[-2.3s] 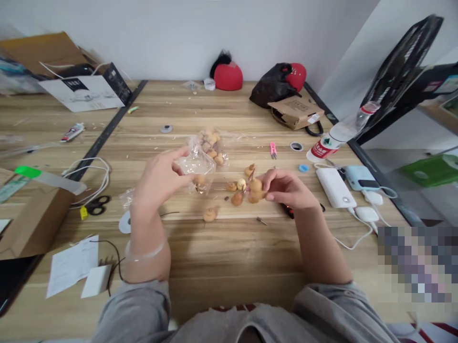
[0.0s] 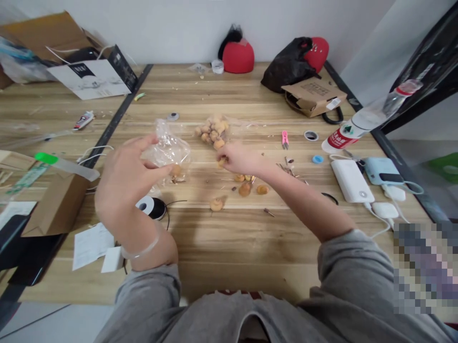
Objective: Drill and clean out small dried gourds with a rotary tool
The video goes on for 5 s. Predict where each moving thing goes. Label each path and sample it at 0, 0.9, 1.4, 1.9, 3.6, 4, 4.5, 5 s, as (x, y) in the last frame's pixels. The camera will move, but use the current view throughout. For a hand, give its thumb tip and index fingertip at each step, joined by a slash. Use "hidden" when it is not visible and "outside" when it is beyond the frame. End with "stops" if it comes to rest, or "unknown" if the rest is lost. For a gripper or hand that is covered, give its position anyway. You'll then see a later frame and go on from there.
clear plastic bag: (169, 155) (166, 153) (190, 157) (198, 160) hidden (199, 169) (190, 166) (187, 159)
small tan gourd with stem: (222, 162) (211, 184) stops
small tan gourd: (240, 178) (240, 178) (232, 164) hidden hidden hidden hidden hidden
small orange-tan gourd: (262, 190) (262, 190) (262, 190) (262, 190) (241, 186) hidden hidden hidden
small tan gourd: (217, 204) (217, 204) (217, 204) (217, 204) (217, 204) (217, 204) (211, 199) (182, 164)
left hand: (177, 163)/(161, 141) (169, 162)/(153, 140) (188, 169)/(185, 145) (199, 171)/(192, 149) unknown
right hand: (230, 163)/(221, 164) (240, 170)/(235, 173) (240, 161)/(244, 156) (224, 153)/(216, 147) (242, 190)/(235, 186) (210, 171)/(191, 161) (215, 201)/(212, 202) (191, 169)/(182, 164)

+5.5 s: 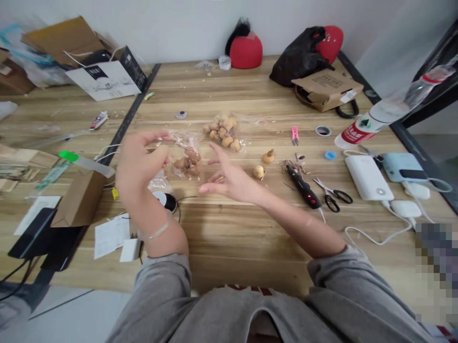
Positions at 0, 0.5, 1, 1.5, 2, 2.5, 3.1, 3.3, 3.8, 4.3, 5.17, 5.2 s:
clear plastic bag: (186, 159) (181, 160) (181, 169) (188, 171) stops
small pale yellow gourd: (259, 171) (259, 171) (259, 171) (258, 173) (266, 196) (272, 209) (263, 217) (266, 216) (264, 207) (271, 200) stops
black rotary tool: (303, 186) (303, 186) (303, 186) (303, 186) (303, 186) (308, 183) (314, 179) (333, 176) (329, 216) (313, 222) (309, 223) (309, 223)
left hand: (166, 153)/(173, 136) (154, 152)/(157, 133) (175, 152)/(181, 140) (202, 141)/(202, 134) (267, 205)/(258, 202) (269, 204)/(262, 199) (250, 193)/(252, 199) (252, 195)/(254, 199) (251, 188)/(255, 191) (258, 182)/(263, 184) (258, 178)/(263, 192) (258, 178)/(264, 190)
right hand: (198, 187)/(208, 144) (189, 144)/(186, 143) (191, 177)/(184, 161) (258, 178)/(256, 173) (269, 198)/(263, 196) (318, 204)/(309, 202) (329, 198)/(328, 180) (335, 201)/(336, 188) (354, 250)/(325, 227) (329, 253)/(314, 236) (320, 248)/(311, 238) (320, 247)/(311, 239)

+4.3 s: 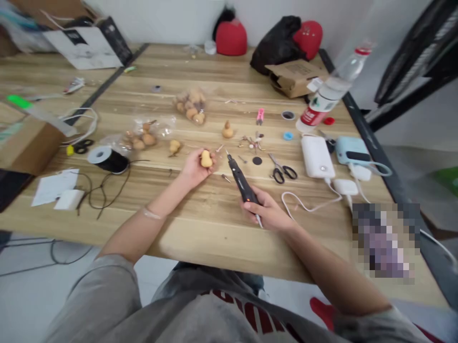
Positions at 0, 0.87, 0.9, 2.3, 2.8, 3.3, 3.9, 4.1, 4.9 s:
black rotary tool: (243, 183) (241, 186) (242, 186) (239, 193) stops
left hand: (206, 148)/(209, 150) (204, 142)/(207, 156) (204, 142)/(208, 155) (229, 170)/(217, 168) (228, 171)/(217, 168) (228, 170)/(217, 169) (228, 170)/(216, 169) (228, 170)/(217, 169) (222, 170)/(217, 170)
right hand: (242, 205)/(241, 196) (239, 203)/(241, 201) (240, 203)/(242, 201) (237, 208)/(239, 206) (237, 207)/(241, 207) (236, 207)/(242, 208) (236, 209)/(238, 207) stops

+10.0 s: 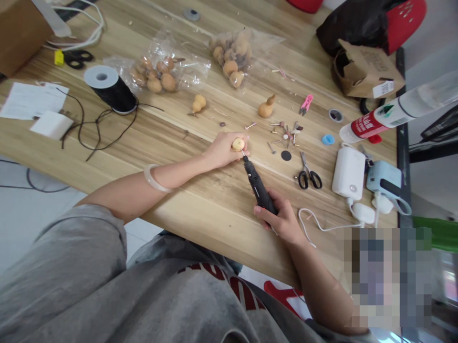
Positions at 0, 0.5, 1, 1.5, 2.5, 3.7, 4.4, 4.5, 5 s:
small pale yellow gourd: (238, 144) (238, 144) (237, 141) (237, 140) (231, 129) (236, 137) (241, 141) stops
black rotary tool: (260, 188) (260, 188) (259, 186) (259, 185) (278, 179) stops
left hand: (248, 155)/(243, 153) (249, 155)/(243, 153) (252, 151)/(243, 148) (255, 152)/(242, 147) (250, 138)/(241, 141) (247, 112)/(244, 138) (245, 131)/(253, 137) (242, 136)/(254, 138) (245, 140)/(252, 136)
right hand: (252, 207)/(254, 200) (252, 207)/(253, 199) (255, 205)/(253, 197) (254, 203)/(254, 193) (271, 193)/(267, 185) (275, 190)/(270, 183) stops

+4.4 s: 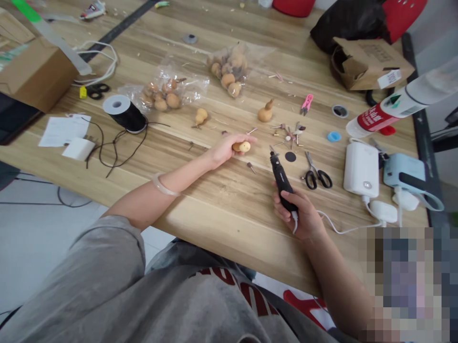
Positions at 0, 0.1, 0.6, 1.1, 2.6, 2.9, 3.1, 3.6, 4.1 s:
small pale yellow gourd: (243, 147) (243, 147) (245, 145) (240, 140) (238, 137) (239, 140) (238, 143) (234, 145) (238, 150)
black rotary tool: (283, 183) (283, 182) (282, 182) (282, 183) (283, 182) (283, 182) (282, 182) (274, 184) (267, 189)
left hand: (246, 138)/(255, 142) (244, 143)/(255, 143) (247, 146)/(253, 141) (238, 135)/(249, 135) (238, 129)/(248, 137) (244, 125)/(248, 138) (248, 127)/(248, 138) (244, 123)/(244, 142) (250, 127)/(247, 145)
right hand: (279, 193)/(275, 186) (280, 192)/(275, 186) (280, 192)/(275, 187) (280, 193)/(276, 187) (279, 194)/(274, 186) (280, 193)/(275, 186) (279, 193)/(274, 187) (273, 196)/(272, 205) (267, 201)/(261, 186)

